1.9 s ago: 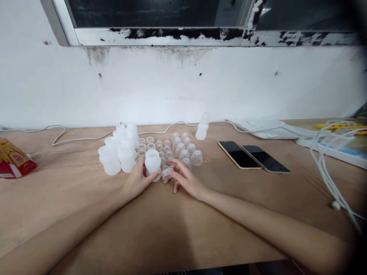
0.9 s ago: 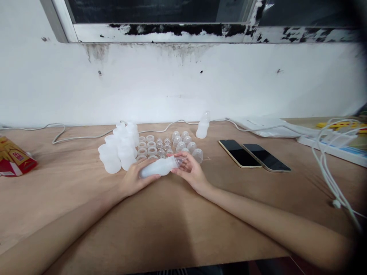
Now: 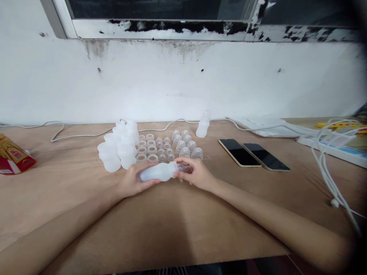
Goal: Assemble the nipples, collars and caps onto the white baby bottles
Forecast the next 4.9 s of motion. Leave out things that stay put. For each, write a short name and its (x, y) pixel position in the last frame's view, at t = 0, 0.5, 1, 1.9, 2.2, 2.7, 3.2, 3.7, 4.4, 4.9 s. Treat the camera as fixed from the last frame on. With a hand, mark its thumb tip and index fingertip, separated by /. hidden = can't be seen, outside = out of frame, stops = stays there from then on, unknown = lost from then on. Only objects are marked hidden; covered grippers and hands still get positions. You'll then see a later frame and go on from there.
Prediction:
white baby bottle: (157, 173) (157, 172) (158, 171) (160, 175) (159, 173) (161, 174) (161, 171) (153, 162) stops
clear collar with nipple: (176, 169) (175, 168) (176, 168) (177, 171) (177, 168) (177, 169) (177, 166) (166, 151) (167, 152) (169, 155)
clear dome cap: hidden hidden hidden hidden hidden hidden hidden (178, 173) (176, 166) (183, 155)
left hand: (159, 181)/(161, 165) (158, 180)/(159, 164) (159, 180)/(161, 163) (160, 183)/(162, 164) (161, 182)/(162, 163) (161, 180)/(162, 163) (161, 178)/(159, 161) (155, 169)/(152, 156) (155, 170)/(152, 158) (157, 170)/(154, 160)
right hand: (174, 174)/(172, 167) (173, 175)/(173, 163) (173, 180)/(169, 163) (173, 171)/(177, 176) (173, 174)/(174, 165) (173, 163)/(177, 169) (177, 163)/(176, 164) (175, 174)/(175, 168) (176, 162)/(175, 165) (181, 158)/(180, 150)

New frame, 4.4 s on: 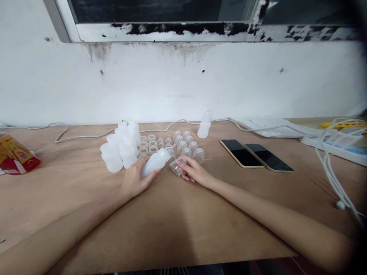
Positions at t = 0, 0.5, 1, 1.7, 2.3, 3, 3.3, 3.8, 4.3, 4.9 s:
white baby bottle: (155, 163) (156, 164) (159, 171) (154, 181) (219, 134) (210, 133) stops
clear collar with nipple: (169, 153) (170, 155) (174, 163) (173, 175) (238, 126) (215, 123) stops
clear dome cap: (178, 167) (184, 155) (182, 161) (181, 173) (243, 124) (216, 120) stops
left hand: (157, 170)/(154, 158) (158, 171)/(156, 161) (161, 179)/(161, 162) (159, 179)/(162, 186) (170, 187)/(170, 177) (170, 185)/(170, 179) (170, 186)/(170, 179) (163, 186)/(169, 172) (163, 186)/(170, 173) (158, 175)/(162, 164)
right hand: (178, 162)/(176, 165) (182, 158)/(181, 150) (178, 166)/(176, 157) (175, 182)/(172, 168) (218, 134)/(228, 125) (203, 143)/(208, 137) (204, 143)/(210, 136) (170, 183)/(161, 164) unknown

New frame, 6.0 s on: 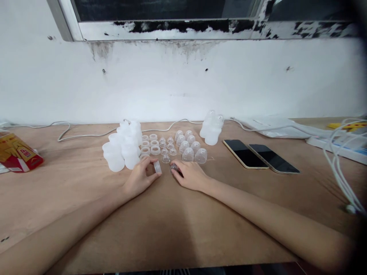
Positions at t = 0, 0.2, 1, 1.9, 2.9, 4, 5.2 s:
clear screw collar: (157, 167) (158, 169) (159, 168) (163, 169) (166, 172) (164, 174) (168, 164)
clear silicone nipple: (174, 167) (173, 163) (171, 159) (165, 167) (166, 171) (164, 172) (168, 164)
left hand: (160, 172)/(159, 161) (160, 174)/(160, 162) (160, 174)/(159, 163) (165, 176)/(163, 164) (164, 172)/(165, 172) (161, 172)/(160, 174) (155, 163)/(153, 150)
right hand: (174, 171)/(171, 166) (173, 167)/(169, 161) (176, 163)/(172, 154) (171, 174)/(161, 172) (168, 172)/(165, 169) (166, 171)/(161, 171) (168, 165)/(164, 160)

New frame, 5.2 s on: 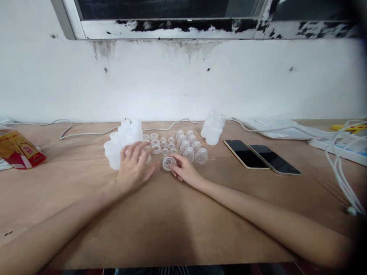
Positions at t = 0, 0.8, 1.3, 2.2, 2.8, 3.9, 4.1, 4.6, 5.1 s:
white baby bottle: (132, 148) (136, 153) (141, 170) (160, 158) (159, 165) (161, 168) (159, 163) (160, 166) (163, 169)
clear screw collar: (169, 163) (174, 159) (175, 157) (179, 157) (177, 166) (178, 171) (175, 163) (178, 165) (180, 164)
clear silicone nipple: (169, 163) (174, 159) (175, 157) (185, 157) (183, 165) (183, 172) (181, 162) (184, 164) (187, 162)
left hand: (155, 161)/(154, 149) (149, 158)/(143, 151) (146, 167)/(141, 150) (155, 161)/(153, 155) (156, 164)/(153, 162) (159, 169)/(157, 161) (156, 163)/(155, 158) (159, 170)/(156, 160) (162, 179)/(161, 161)
right hand: (169, 164)/(165, 159) (175, 156)/(171, 155) (179, 151)/(173, 155) (181, 162)/(184, 150) (176, 170)/(174, 159) (178, 164)/(178, 170) (180, 161)/(174, 159) (177, 168)/(176, 163) (179, 171)/(180, 156)

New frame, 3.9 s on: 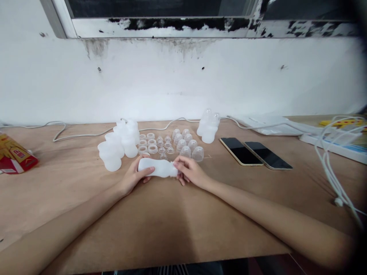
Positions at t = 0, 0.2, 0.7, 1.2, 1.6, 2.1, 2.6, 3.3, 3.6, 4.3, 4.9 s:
white baby bottle: (157, 168) (155, 163) (156, 165) (159, 168) (150, 158) (151, 159) (154, 163) (156, 170) (156, 173) (197, 150) (216, 135)
clear screw collar: (174, 170) (171, 162) (174, 164) (176, 163) (159, 145) (161, 145) (167, 153) (171, 164) (174, 163) (216, 134) (223, 124)
clear silicone nipple: (179, 171) (177, 161) (180, 163) (183, 161) (163, 140) (166, 141) (171, 150) (178, 161) (180, 160) (221, 129) (225, 120)
clear dome cap: (198, 154) (198, 154) (198, 154) (198, 154) (197, 155) (177, 175) (183, 152) (178, 161) (181, 160) (221, 130) (224, 122)
left hand: (156, 169)/(153, 161) (152, 163)/(151, 158) (156, 170)/(152, 160) (159, 179)/(157, 160) (154, 165)/(152, 156) (154, 166)/(153, 158) (157, 171)/(156, 160) (156, 179)/(154, 169) (159, 173)/(158, 171) (161, 171)/(165, 170) (163, 176)/(167, 174)
right hand: (174, 163)/(174, 169) (176, 160)/(170, 158) (173, 167)/(173, 162) (175, 170)/(176, 155) (198, 151)/(200, 146) (175, 172)/(175, 169) (189, 151)/(186, 148) (176, 166)/(172, 157) (177, 165)/(174, 155) (206, 140)/(213, 123) (208, 141)/(221, 129)

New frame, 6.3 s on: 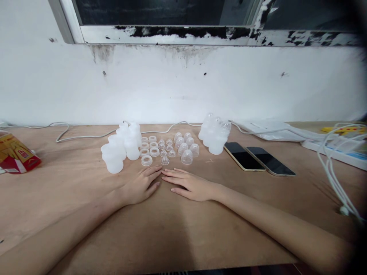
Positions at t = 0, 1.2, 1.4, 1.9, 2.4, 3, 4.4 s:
clear screw collar: (147, 160) (157, 174) (156, 172) (155, 171) (154, 170) (159, 172) (165, 166)
clear silicone nipple: (165, 160) (169, 170) (170, 170) (169, 169) (170, 169) (169, 166) (165, 165)
left hand: (159, 183)/(166, 172) (159, 178)/(161, 166) (157, 176)/(160, 161) (155, 176)/(159, 165) (155, 176)/(156, 168) (160, 179)/(161, 165) (167, 174)/(165, 162)
right hand: (174, 191)/(161, 177) (168, 168)/(167, 168) (170, 176)/(166, 167) (171, 174)/(167, 167) (171, 174)/(166, 169) (172, 169)/(162, 163) (170, 165)/(166, 156)

